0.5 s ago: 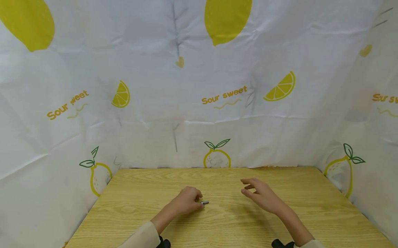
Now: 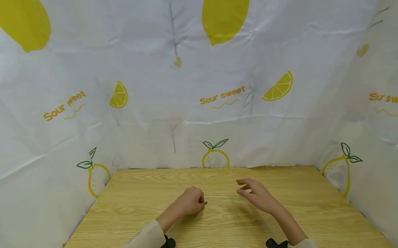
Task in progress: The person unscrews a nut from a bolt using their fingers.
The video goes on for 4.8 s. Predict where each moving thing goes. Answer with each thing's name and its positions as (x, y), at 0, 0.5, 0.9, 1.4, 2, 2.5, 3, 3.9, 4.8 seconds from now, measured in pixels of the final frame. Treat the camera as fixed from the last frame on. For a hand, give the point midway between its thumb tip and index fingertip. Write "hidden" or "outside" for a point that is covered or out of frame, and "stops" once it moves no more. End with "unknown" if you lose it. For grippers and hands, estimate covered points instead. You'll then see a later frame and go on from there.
small silver bolt: (205, 203) (208, 194) (212, 184) (214, 181) (214, 183) (213, 183) stops
left hand: (209, 207) (213, 198) (217, 187) (218, 184) (222, 186) (220, 184) stops
right hand: (241, 186) (236, 183) (229, 176) (223, 174) (217, 182) stops

